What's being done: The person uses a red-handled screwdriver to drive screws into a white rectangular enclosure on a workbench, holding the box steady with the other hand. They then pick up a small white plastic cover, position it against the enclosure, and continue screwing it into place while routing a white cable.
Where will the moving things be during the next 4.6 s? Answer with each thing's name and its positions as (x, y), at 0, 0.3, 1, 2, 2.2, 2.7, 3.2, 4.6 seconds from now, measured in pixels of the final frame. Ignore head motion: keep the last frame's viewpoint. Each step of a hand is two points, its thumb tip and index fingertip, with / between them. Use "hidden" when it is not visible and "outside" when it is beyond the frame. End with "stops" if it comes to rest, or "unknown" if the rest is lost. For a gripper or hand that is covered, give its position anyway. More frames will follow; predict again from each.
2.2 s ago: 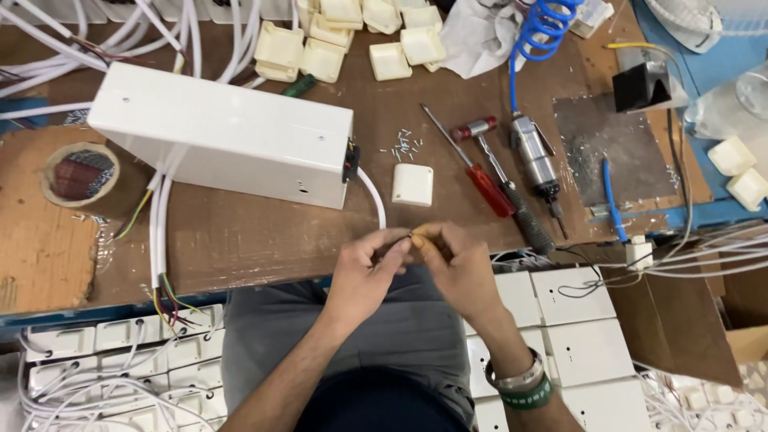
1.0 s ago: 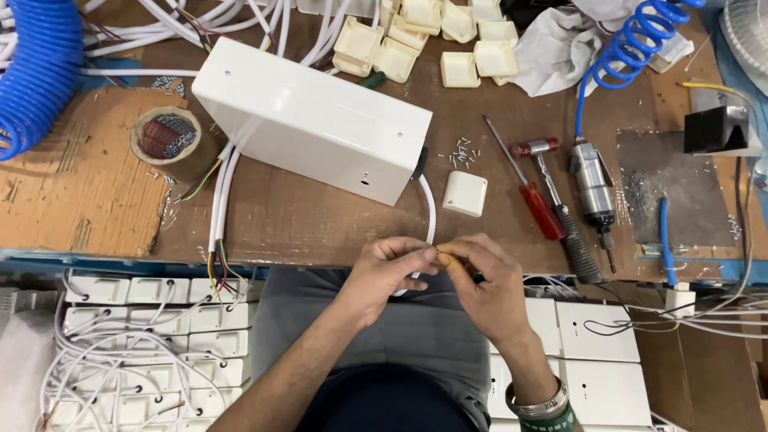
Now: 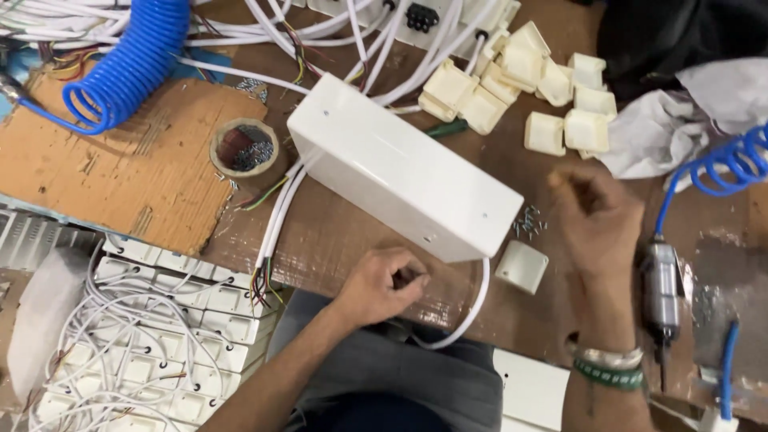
small white plastic cover: (522, 266) (522, 266) (524, 266) (487, 307) (488, 310) (492, 305) (526, 295) (521, 291)
left hand: (423, 285)/(420, 280) (422, 279)/(416, 276) (456, 299)/(461, 295) (481, 297)/(473, 311) (484, 295)/(480, 313) (472, 294)/(476, 311) (454, 308)/(481, 283) (463, 302)/(466, 286)
right hand: (553, 181)/(557, 172) (524, 239)/(533, 226) (512, 285)/(553, 250) (471, 348)/(512, 285) (478, 337)/(513, 290) (476, 329)/(508, 296) (508, 310)/(550, 284) (501, 311)/(540, 282)

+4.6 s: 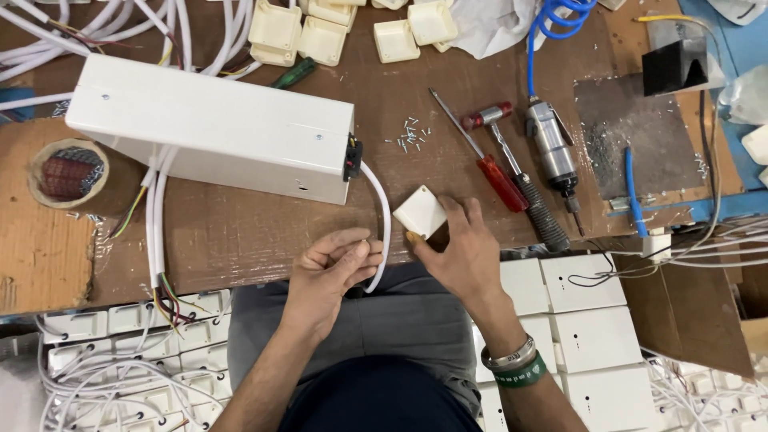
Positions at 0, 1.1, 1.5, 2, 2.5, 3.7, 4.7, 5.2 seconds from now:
small white plastic cover: (420, 212) (417, 214) (417, 214) (417, 214) (417, 214) (394, 215) (389, 257) (401, 226)
red-handled screwdriver: (484, 160) (456, 268) (457, 273) (461, 274) (518, 255) (517, 245) (516, 245) (537, 260)
small silver screw: (364, 242) (348, 230) (344, 233) (351, 243) (434, 170) (450, 139) (444, 144) (420, 192)
left hand: (364, 249)/(365, 231) (341, 237)/(343, 225) (338, 237)/(342, 225) (344, 245)/(350, 237) (395, 242)/(407, 201) (393, 237)/(385, 214) (365, 269)/(386, 242) (387, 249)/(402, 197)
right hand: (414, 239)/(439, 196) (470, 292)/(463, 267) (470, 296)/(465, 269) (470, 289)/(459, 272) (535, 265)/(516, 265) (529, 250)/(511, 268) (528, 254)/(514, 273) (548, 285)/(546, 257)

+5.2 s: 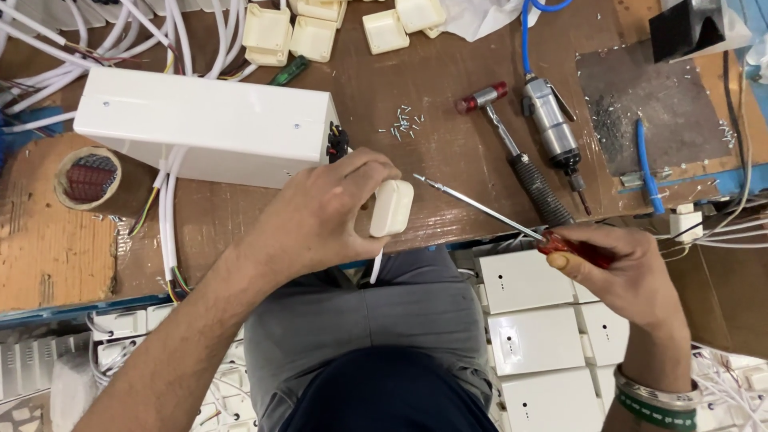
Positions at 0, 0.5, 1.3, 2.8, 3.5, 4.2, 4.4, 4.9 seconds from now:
small white plastic cover: (391, 209) (389, 209) (387, 181) (354, 145) (347, 152) (349, 164) (349, 168) (355, 175)
red-handled screwdriver: (540, 239) (540, 234) (524, 202) (481, 143) (480, 154) (487, 162) (475, 203) (487, 193)
small silver screw: (419, 176) (413, 196) (404, 163) (367, 126) (373, 137) (370, 148) (370, 158) (373, 162)
left hand: (381, 233)/(390, 179) (390, 231)/(403, 139) (373, 210)/(414, 100) (349, 175)/(354, 98) (345, 178)/(350, 115) (342, 185)/(355, 124) (342, 191)/(361, 129) (347, 195)/(365, 129)
right hand: (556, 265)/(553, 236) (555, 259)/(554, 227) (533, 223)/(534, 194) (491, 153)/(490, 136) (495, 185)/(492, 155) (494, 170)/(498, 148) (482, 198)/(477, 235) (498, 189)/(501, 216)

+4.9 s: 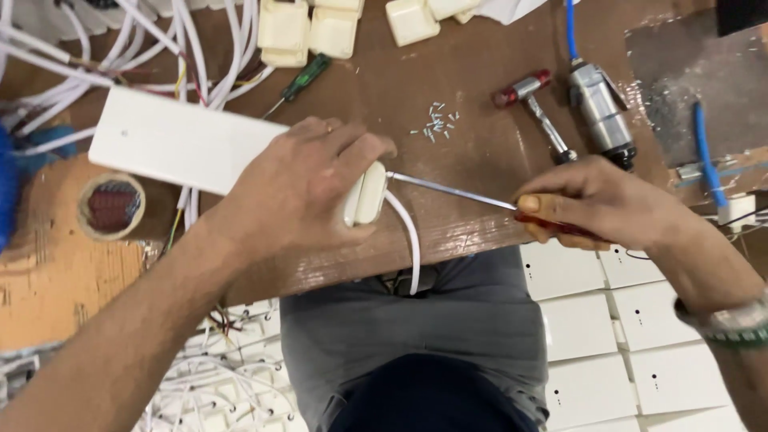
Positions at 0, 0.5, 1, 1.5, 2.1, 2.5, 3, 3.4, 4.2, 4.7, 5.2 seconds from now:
white rectangular enclosure with cables: (222, 152) (218, 151) (220, 155) (222, 156) (223, 159) (216, 154) (217, 153) (215, 154) (209, 160) (218, 162) (218, 162)
red-handled screwdriver: (516, 210) (508, 230) (517, 213) (513, 212) (512, 214) (520, 208) (519, 208) (506, 218) (503, 223) (496, 147) (437, 123)
left hand: (363, 213)/(382, 145) (369, 228)/(376, 167) (362, 224)/(371, 166) (362, 225)/(376, 167) (360, 223)/(372, 169) (361, 223)/(376, 165) (361, 224)/(370, 167) (359, 226)/(370, 168) (358, 225)/(376, 153) (383, 218)/(358, 133) (348, 310)/(322, 274)
right hand: (530, 208)/(531, 236) (516, 250)/(517, 233) (539, 230)/(537, 196) (529, 229)/(534, 206) (521, 233)/(524, 206) (533, 230)/(534, 199) (528, 227)/(533, 197) (518, 252)/(518, 206) (513, 214)/(525, 257) (488, 175)/(497, 181) (444, 147)/(457, 149)

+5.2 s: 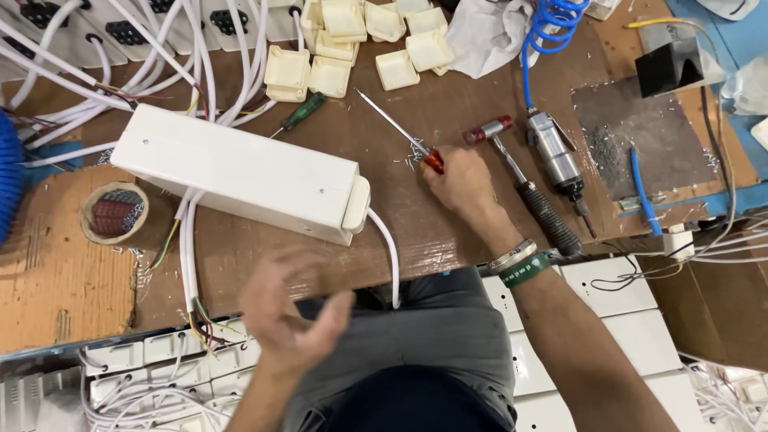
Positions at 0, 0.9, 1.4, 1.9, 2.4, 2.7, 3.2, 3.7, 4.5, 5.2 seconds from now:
white rectangular enclosure with cables: (235, 172) (235, 172) (235, 172) (235, 172) (235, 172) (235, 172) (235, 172) (235, 172) (242, 163) (286, 175)
small white plastic cover: (356, 204) (356, 204) (356, 204) (356, 204) (356, 204) (356, 204) (356, 204) (356, 204) (361, 188) (373, 199)
red-handled screwdriver: (421, 148) (457, 245) (465, 273) (496, 296) (492, 303) (474, 306) (473, 292) (489, 277) (498, 271) (518, 261)
small silver screw: hidden (425, 261) (389, 243) (394, 241) (394, 243) (383, 237) (374, 236) (390, 211) (405, 199) (442, 172)
left hand: (349, 291)/(326, 260) (420, 279)/(421, 262) (379, 250)/(386, 243) (380, 243)/(390, 237) (385, 246)/(394, 238) (373, 241)/(383, 237) (368, 241)/(377, 233) (368, 249)/(387, 217) (336, 238)/(375, 139) (364, 204)/(374, 159)
right hand: (429, 168)/(440, 171) (434, 264)/(425, 261) (470, 310)/(473, 265) (505, 322)/(501, 290) (505, 313)/(490, 311) (487, 323)/(478, 316) (482, 309)/(474, 301) (499, 291)/(488, 282) (508, 285)/(499, 276) (528, 273)/(520, 272)

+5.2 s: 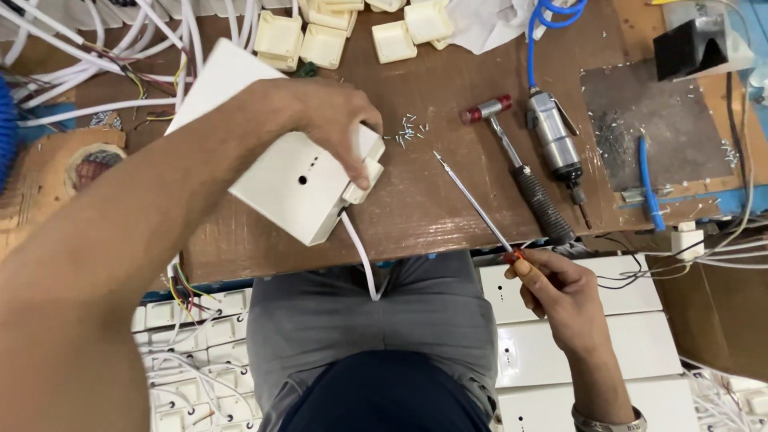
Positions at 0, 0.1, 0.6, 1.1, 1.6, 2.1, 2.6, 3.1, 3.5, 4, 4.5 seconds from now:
white rectangular enclosure with cables: (274, 150) (270, 148) (278, 135) (276, 133) (275, 133) (274, 135) (272, 135) (272, 135) (270, 135) (284, 143) (287, 143)
red-handled screwdriver: (510, 252) (509, 254) (498, 256) (479, 269) (468, 261) (458, 257) (448, 252) (442, 256) (439, 257) (449, 254) (455, 251)
small silver screw: (437, 155) (432, 158) (420, 170) (392, 195) (374, 199) (366, 199) (363, 198) (363, 199) (361, 197) (365, 196) (367, 194)
left hand: (352, 184)/(368, 138) (355, 182)/(366, 137) (335, 219)/(345, 158) (346, 192)/(377, 153) (348, 196)/(377, 159) (347, 197)/(378, 159) (346, 198)/(378, 160) (346, 201)/(379, 161) (345, 200)/(378, 159) (273, 91)/(229, 45) (272, 80)/(224, 53)
right hand: (520, 265)/(511, 263) (520, 269)/(511, 263) (507, 270)/(500, 271) (482, 286)/(479, 272) (473, 278)/(474, 261) (464, 274)/(462, 258) (454, 266)/(454, 251) (454, 264)/(447, 254) (452, 260)/(442, 258) (452, 270)/(460, 259) (458, 273)/(464, 259)

